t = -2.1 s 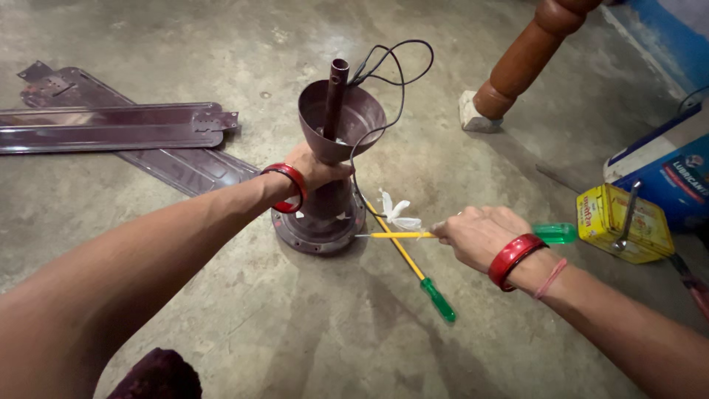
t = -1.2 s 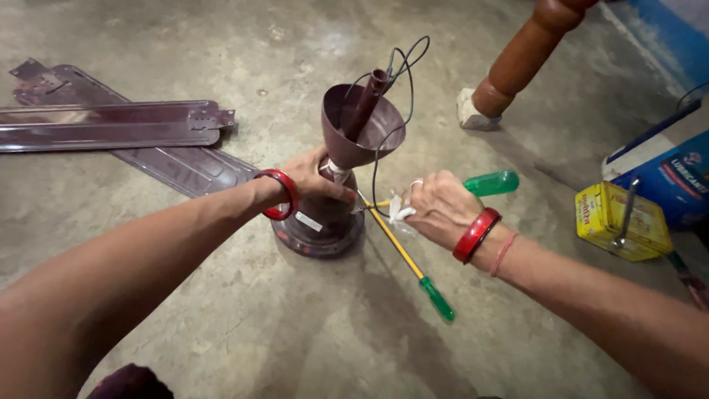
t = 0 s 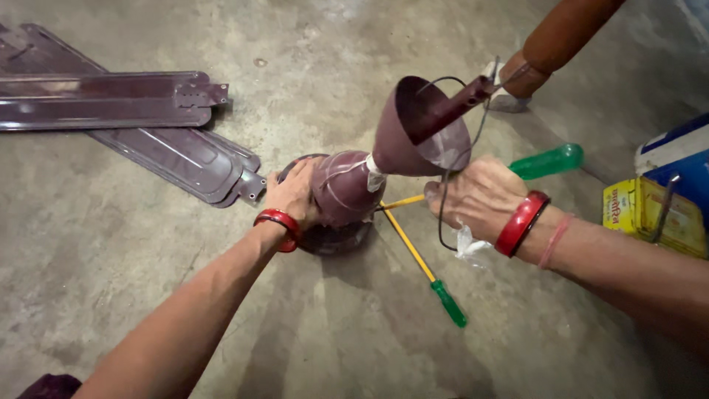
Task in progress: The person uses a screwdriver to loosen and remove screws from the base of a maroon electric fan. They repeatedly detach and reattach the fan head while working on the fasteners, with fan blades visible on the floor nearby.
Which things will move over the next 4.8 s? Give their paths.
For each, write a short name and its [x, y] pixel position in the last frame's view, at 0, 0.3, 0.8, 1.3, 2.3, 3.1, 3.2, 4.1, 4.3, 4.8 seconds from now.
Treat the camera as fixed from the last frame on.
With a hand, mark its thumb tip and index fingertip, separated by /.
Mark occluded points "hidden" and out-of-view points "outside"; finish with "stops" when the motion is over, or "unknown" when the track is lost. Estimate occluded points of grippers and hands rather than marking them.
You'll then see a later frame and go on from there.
maroon fan motor with downrod: [371, 172] [376, 172] [372, 171] [376, 178] [370, 165] [370, 165] [376, 157] [370, 147] [377, 151] [368, 162]
green-handled yellow screwdriver: [476, 181] [481, 186] [478, 189] [484, 194] [443, 183] [440, 174] [448, 167] [449, 125] [448, 142] [463, 151]
left hand: [335, 215]/[323, 159] [327, 210]/[326, 162] [327, 212]/[330, 164] [330, 221]/[335, 160] [424, 197]/[417, 201] [414, 194]/[406, 179] [376, 183]/[357, 177] [375, 160]/[366, 155] [382, 161]/[374, 152] [352, 202]/[352, 127]
right hand: [448, 199]/[451, 191] [458, 199]/[459, 197] [457, 195]/[459, 196] [445, 189]/[454, 192] [477, 151]/[497, 153] [461, 98]/[479, 135] [476, 91]/[496, 126] [489, 42]/[497, 86] [510, 36]/[507, 87] [522, 56]/[524, 106]

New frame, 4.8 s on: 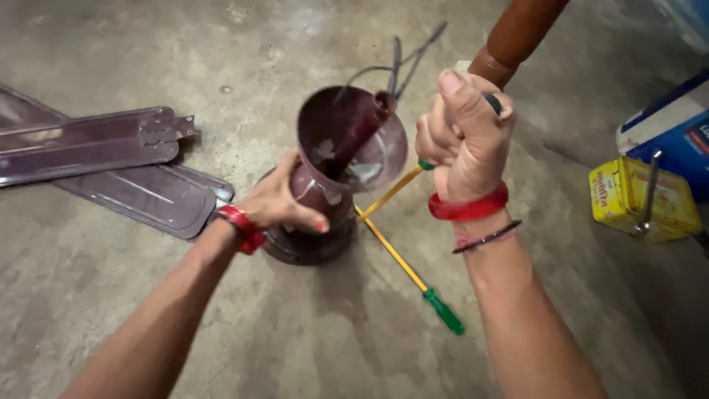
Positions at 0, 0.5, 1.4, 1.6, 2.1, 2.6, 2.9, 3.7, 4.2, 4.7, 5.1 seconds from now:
maroon fan motor with downrod: [330, 191] [323, 183] [324, 187] [328, 187] [305, 180] [323, 192] [317, 187] [343, 157] [321, 180] [332, 192] [336, 188]
green-handled yellow screwdriver: [415, 173] [398, 159] [415, 175] [428, 176] [410, 160] [402, 160] [433, 162] [442, 141] [412, 141] [427, 163] [455, 171]
left hand: [325, 229]/[318, 153] [297, 213]/[299, 170] [303, 211]/[285, 180] [298, 212]/[285, 180] [293, 211]/[284, 180] [303, 219]/[290, 180] [293, 205]/[283, 177] [317, 202]/[302, 171] [303, 210]/[295, 181] [310, 214]/[298, 182] [311, 217]/[288, 187]
right hand: [454, 76]/[467, 122] [421, 80]/[439, 115] [487, 98]/[467, 148] [530, 87]/[485, 134] [450, 77]/[460, 102] [456, 60]/[452, 104] [524, 50]/[504, 105] [428, 46]/[429, 87] [474, 43]/[477, 96] [500, 91]/[491, 145] [557, 91]/[523, 149]

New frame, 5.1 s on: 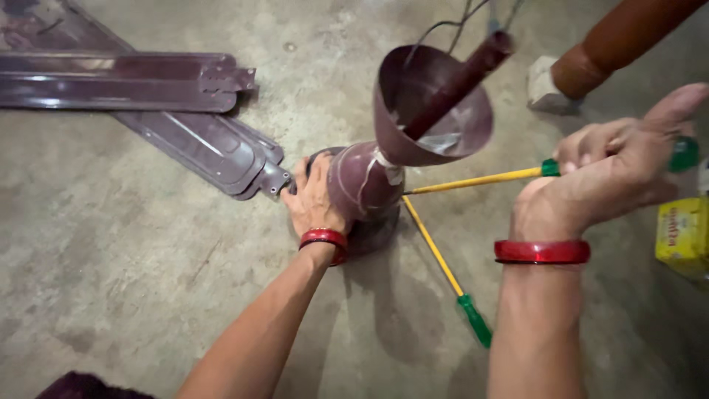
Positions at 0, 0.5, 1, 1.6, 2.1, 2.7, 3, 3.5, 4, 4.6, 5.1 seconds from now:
maroon fan motor with downrod: [384, 166] [362, 147] [357, 150] [356, 149] [357, 151] [357, 152] [357, 152] [359, 152] [359, 152] [374, 158] [386, 170]
green-handled yellow screwdriver: [526, 173] [572, 201] [547, 215] [547, 218] [545, 219] [542, 216] [541, 218] [487, 246] [476, 224] [471, 202] [498, 203]
left hand: [348, 191]/[332, 157] [342, 201]/[301, 161] [347, 213]/[325, 157] stops
right hand: [685, 103]/[614, 163] outside/[698, 208] outside/[645, 210] outside/[640, 211] [707, 144]/[637, 212] [697, 146]/[630, 213] [698, 147]/[630, 212] [520, 232]/[528, 262] [432, 248]/[472, 262] [518, 160]/[526, 195] [582, 143]/[574, 187]

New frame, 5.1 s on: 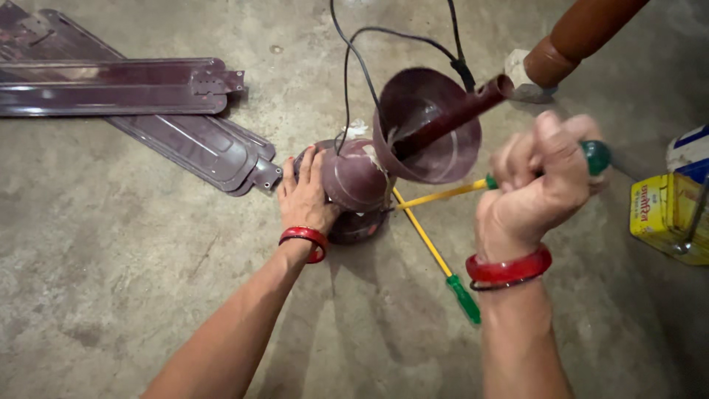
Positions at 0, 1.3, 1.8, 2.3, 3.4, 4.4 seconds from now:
maroon fan motor with downrod: [377, 161] [380, 164] [353, 147] [367, 153] [361, 149] [353, 143]
green-handled yellow screwdriver: [482, 184] [483, 173] [488, 161] [496, 179] [478, 137] [495, 173]
right hand: [554, 124]/[550, 165] [612, 98]/[561, 148] [612, 81]/[572, 134] [638, 116]/[582, 141] [524, 82]/[535, 62] [524, 163]/[544, 133]

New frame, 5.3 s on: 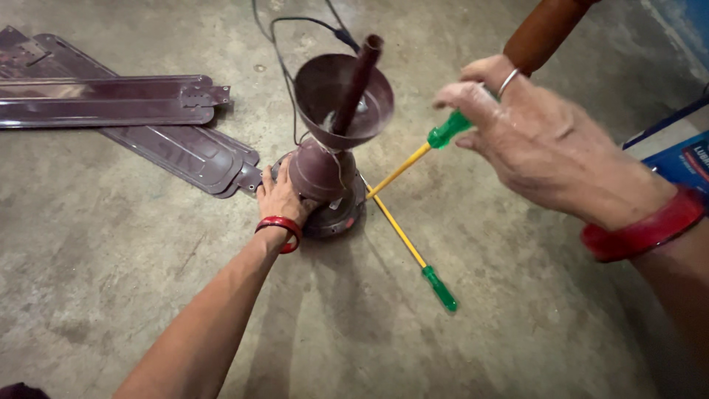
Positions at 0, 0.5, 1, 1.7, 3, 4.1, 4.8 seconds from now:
green-handled yellow screwdriver: [428, 146] [433, 147] [420, 155] [429, 151] [404, 191] [446, 184] [411, 196]
right hand: [448, 143]/[457, 98] [442, 122]/[447, 91] [427, 142]/[444, 107] [464, 131]/[499, 106] [433, 180]/[453, 155] [495, 168]/[507, 156] [449, 195]/[447, 175]

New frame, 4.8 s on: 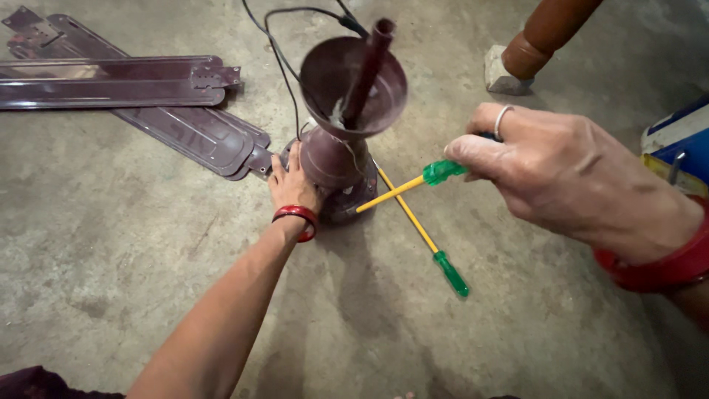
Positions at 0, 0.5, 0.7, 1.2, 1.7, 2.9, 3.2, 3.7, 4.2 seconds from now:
maroon fan motor with downrod: [341, 139] [336, 131] [337, 132] [331, 131] [336, 132] [332, 129] stops
green-handled yellow screwdriver: [423, 180] [417, 178] [407, 172] [441, 157] [438, 136] [457, 155] [469, 141] [437, 158] [428, 160]
left hand: [329, 187]/[305, 143] [329, 185]/[304, 144] [327, 185]/[308, 145] [335, 192]/[299, 144] [341, 193]/[295, 145] stops
right hand: [464, 179]/[463, 157] [458, 181]/[451, 148] [441, 162]/[459, 130] [465, 131]/[487, 102] [457, 108]/[469, 78] [484, 143]/[482, 126] [497, 129]/[491, 109] [472, 146]/[466, 124] [465, 149]/[459, 129]

